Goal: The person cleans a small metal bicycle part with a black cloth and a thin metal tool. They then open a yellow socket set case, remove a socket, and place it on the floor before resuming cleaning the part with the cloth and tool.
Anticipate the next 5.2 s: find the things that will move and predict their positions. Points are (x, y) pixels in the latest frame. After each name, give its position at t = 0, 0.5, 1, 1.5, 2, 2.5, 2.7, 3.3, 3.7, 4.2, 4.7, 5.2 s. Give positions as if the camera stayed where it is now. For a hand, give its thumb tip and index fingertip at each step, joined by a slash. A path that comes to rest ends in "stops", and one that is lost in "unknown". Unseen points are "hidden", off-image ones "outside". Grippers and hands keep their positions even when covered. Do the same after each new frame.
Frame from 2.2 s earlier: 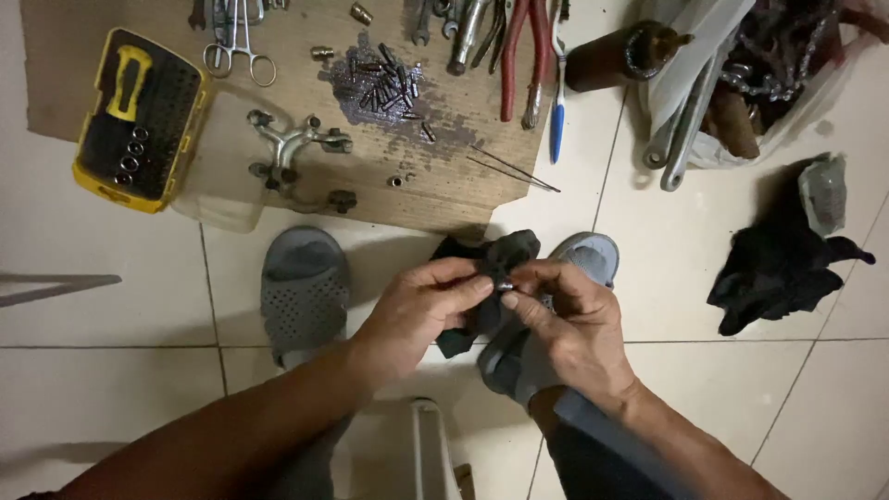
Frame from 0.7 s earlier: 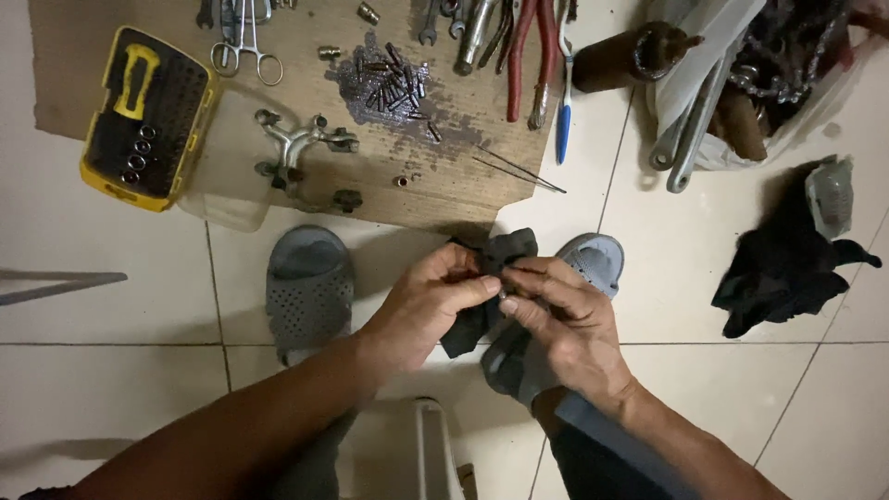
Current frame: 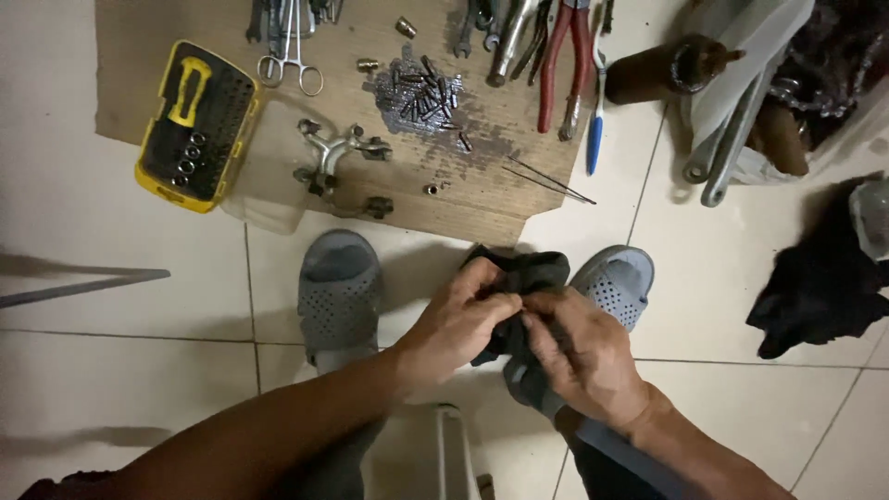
small cylindrical metal part: (524, 304) (518, 300) (508, 299) (530, 281) (534, 274) (545, 269) (550, 270) (523, 251) (518, 230) (520, 224) (529, 243) (536, 266)
thin metal tweezers: (553, 182) (553, 182) (553, 182) (553, 182) (553, 182) (553, 182) (553, 182) (553, 182) (541, 173) (561, 218) (537, 245) (544, 260)
left hand: (518, 295)/(517, 293) (509, 294)/(497, 294) (501, 287)/(485, 289) (524, 298)/(522, 259) (532, 288)/(537, 266) (543, 271)/(549, 246) (544, 275)/(553, 250) (524, 265)/(521, 237) (514, 244)/(513, 220) (515, 240)/(510, 213) (525, 246)/(522, 229) (530, 267)/(537, 257)
right hand: (530, 324)/(523, 303) (521, 314)/(520, 306) (515, 317)/(508, 301) (543, 283)/(531, 289) (543, 279)/(537, 297) (557, 272)/(539, 278) (560, 271)/(540, 280) (561, 214)/(572, 197) (552, 198)/(556, 184) (568, 256)/(560, 227) (540, 256)/(534, 243) (541, 267)/(538, 263)

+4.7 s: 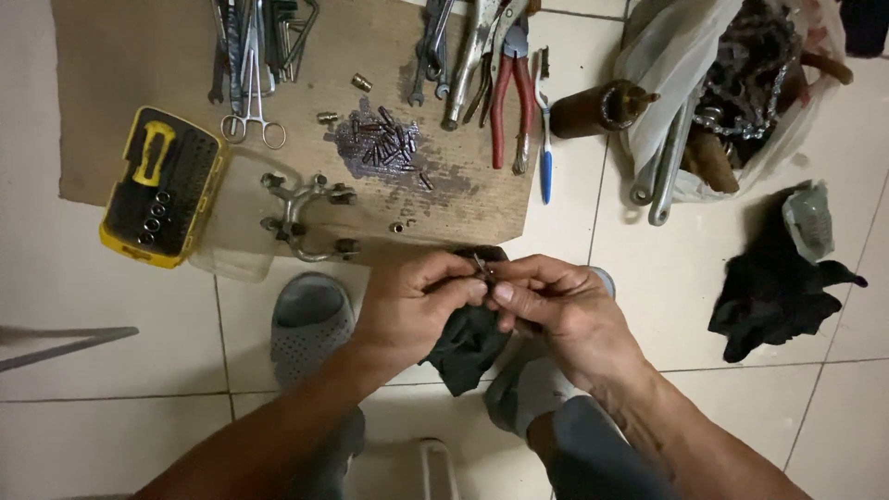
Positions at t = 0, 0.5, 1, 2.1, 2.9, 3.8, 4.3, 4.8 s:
small cylindrical metal part: (485, 276) (493, 298) (434, 293) (436, 302) hidden hidden hidden hidden
black cloth: (468, 326) (468, 326) (468, 326) (512, 373) (562, 334) (549, 346) (558, 343) (553, 362)
thin metal tweezers: (490, 279) (497, 292) (504, 206) (541, 199) stops
left hand: (480, 280)/(477, 263) (487, 299)/(493, 289) (438, 298)/(427, 286) (435, 305)/(430, 294) (497, 344)/(483, 375) (501, 330)/(492, 333) (519, 317)/(507, 318) (509, 298)/(467, 333)
right hand: (495, 288)/(490, 276) (498, 298)/(496, 294) (520, 227)/(516, 204) (529, 365)/(518, 365) (541, 362)/(521, 363) (530, 326)/(548, 344) (549, 321)/(539, 327) (544, 326)/(540, 343)

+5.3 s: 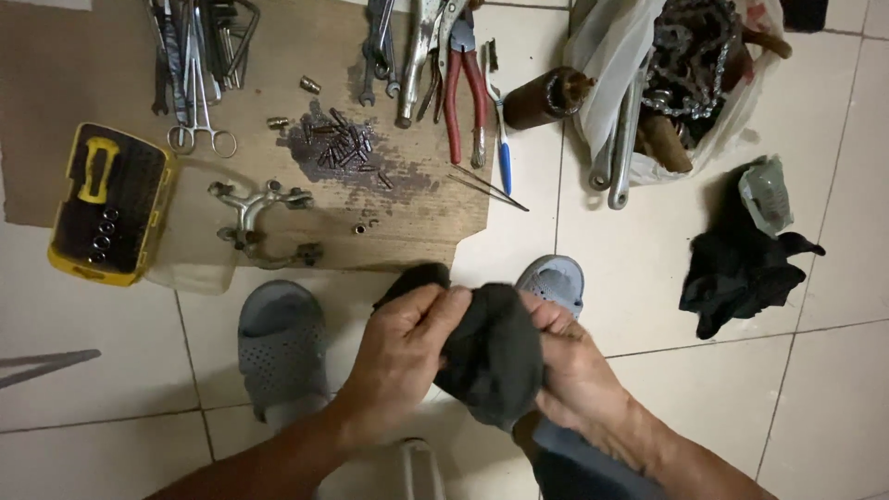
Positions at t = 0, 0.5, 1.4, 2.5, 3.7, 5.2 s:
small cylindrical metal part: hidden hidden (477, 333) hidden hidden (441, 273)
black cloth: (483, 347) (485, 323) (486, 320) (463, 298) (461, 293) (430, 324)
left hand: (463, 293)/(430, 336) (484, 345)/(488, 322) (483, 348)/(485, 322) (465, 327)/(446, 358) (454, 320)/(455, 355) (425, 273)/(429, 279)
right hand: (499, 335)/(496, 331) (506, 327)/(503, 327) (504, 351)/(495, 335) (499, 333)/(506, 344) (480, 367)/(508, 370) (490, 207)/(502, 195)

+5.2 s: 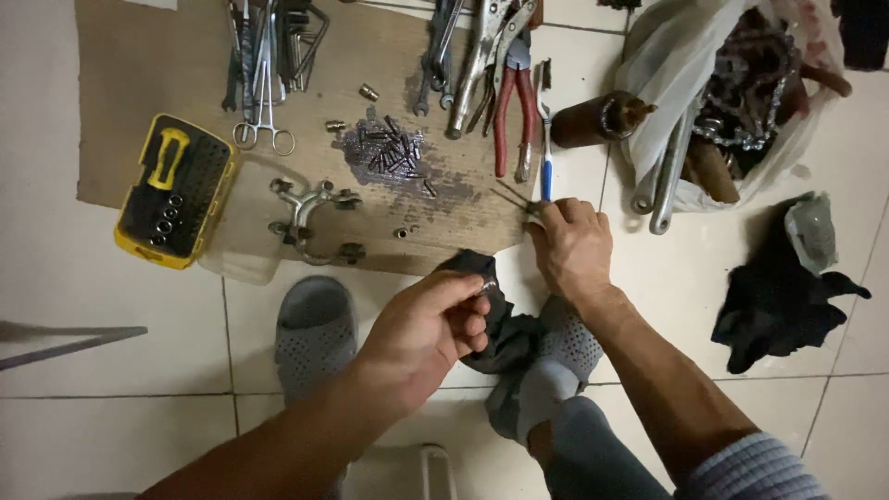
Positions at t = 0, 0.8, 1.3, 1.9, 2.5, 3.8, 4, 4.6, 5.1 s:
thin metal tweezers: (525, 204) (501, 277) (495, 284) (494, 282) (502, 283) (509, 275) (499, 286) (509, 274) (504, 280)
left hand: (472, 282)/(476, 288) (477, 271)/(483, 283) (480, 285)/(485, 292) (478, 286)/(483, 294) (479, 286)/(484, 297) (489, 284)/(494, 294) (485, 289)/(485, 304) (482, 282)/(493, 290) (485, 289)/(489, 295)
right hand: (531, 222)/(544, 211) (505, 311)/(501, 272) (488, 301)/(490, 282) (482, 302)/(476, 284) (482, 296)/(478, 285) (514, 294)/(495, 277) (498, 311)/(491, 292) (510, 306)/(497, 277) (512, 307)/(506, 281)

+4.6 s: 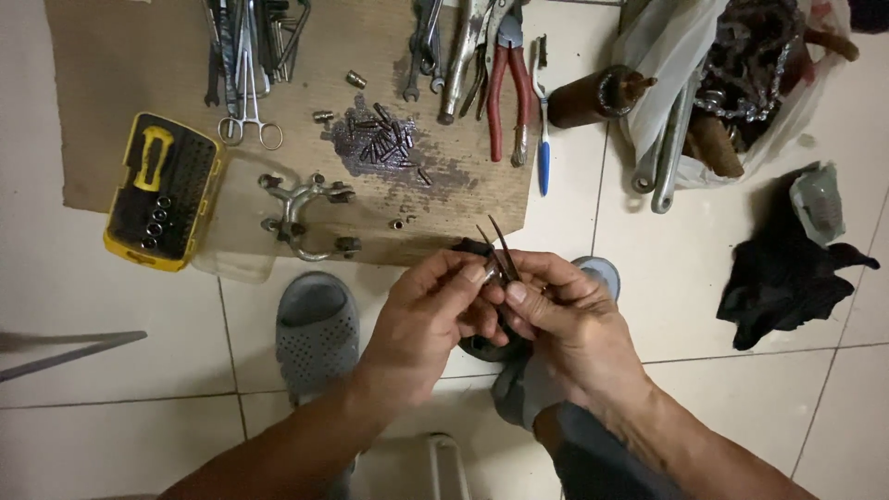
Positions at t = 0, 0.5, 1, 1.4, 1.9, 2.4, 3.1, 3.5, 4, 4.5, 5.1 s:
thin metal tweezers: (506, 261) (501, 267) (504, 286) (500, 277) (497, 280) (503, 287) (496, 282) (514, 273) (507, 272) (510, 272) (504, 280)
left hand: (479, 270)/(491, 277) (483, 277)/(487, 283) (481, 281)/(484, 288) (486, 282)/(485, 294) (481, 286)/(479, 295) (478, 274)/(483, 287) (484, 290)/(490, 300) (480, 283)/(489, 292) (484, 283)/(492, 291) (493, 286)/(492, 275) (484, 284)/(510, 273)
right hand: (508, 294)/(493, 264) (511, 294)/(504, 268) (507, 296)/(494, 272) (504, 306)/(498, 279) (504, 307)/(500, 275) (504, 305)/(488, 273) (500, 310)/(486, 292) (511, 302)/(496, 284) (515, 301)/(499, 279) (516, 304)/(497, 283) (511, 310)/(499, 261)

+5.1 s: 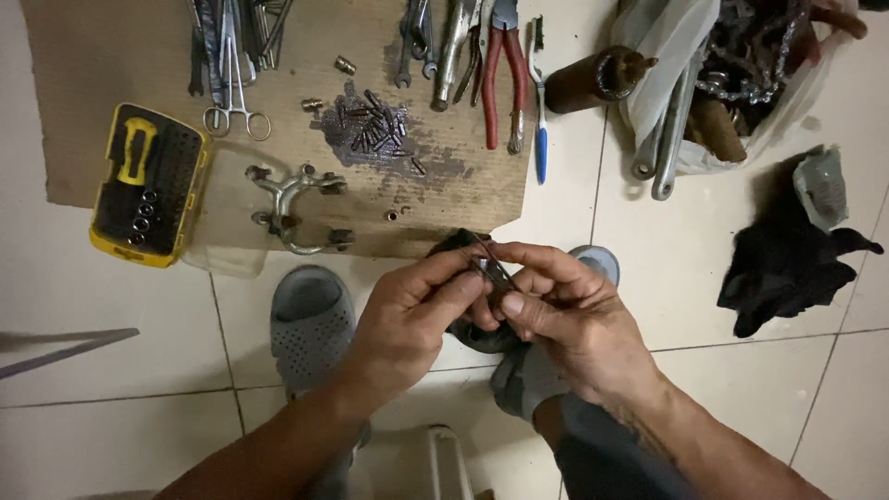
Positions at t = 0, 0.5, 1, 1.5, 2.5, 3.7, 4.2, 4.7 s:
black cloth: (483, 322) (483, 322) (483, 322) (483, 322) (483, 322) (477, 310) (482, 274) (505, 312)
thin metal tweezers: (499, 272) (495, 276) (501, 279) (492, 275) (491, 283) (500, 198) stops
left hand: (478, 277)/(505, 264) (477, 283)/(484, 265) (477, 289)/(483, 277) (478, 287)/(475, 281) (477, 291)/(474, 285) (461, 263)/(470, 255) (472, 278)/(479, 265) (479, 279)/(480, 273)
right hand: (506, 303)/(494, 252) (503, 311)/(492, 258) (505, 304)/(496, 275) (498, 307)/(490, 268) (494, 303)/(488, 271) (481, 286)/(490, 276) (492, 297)/(494, 284) (514, 267)/(523, 279)

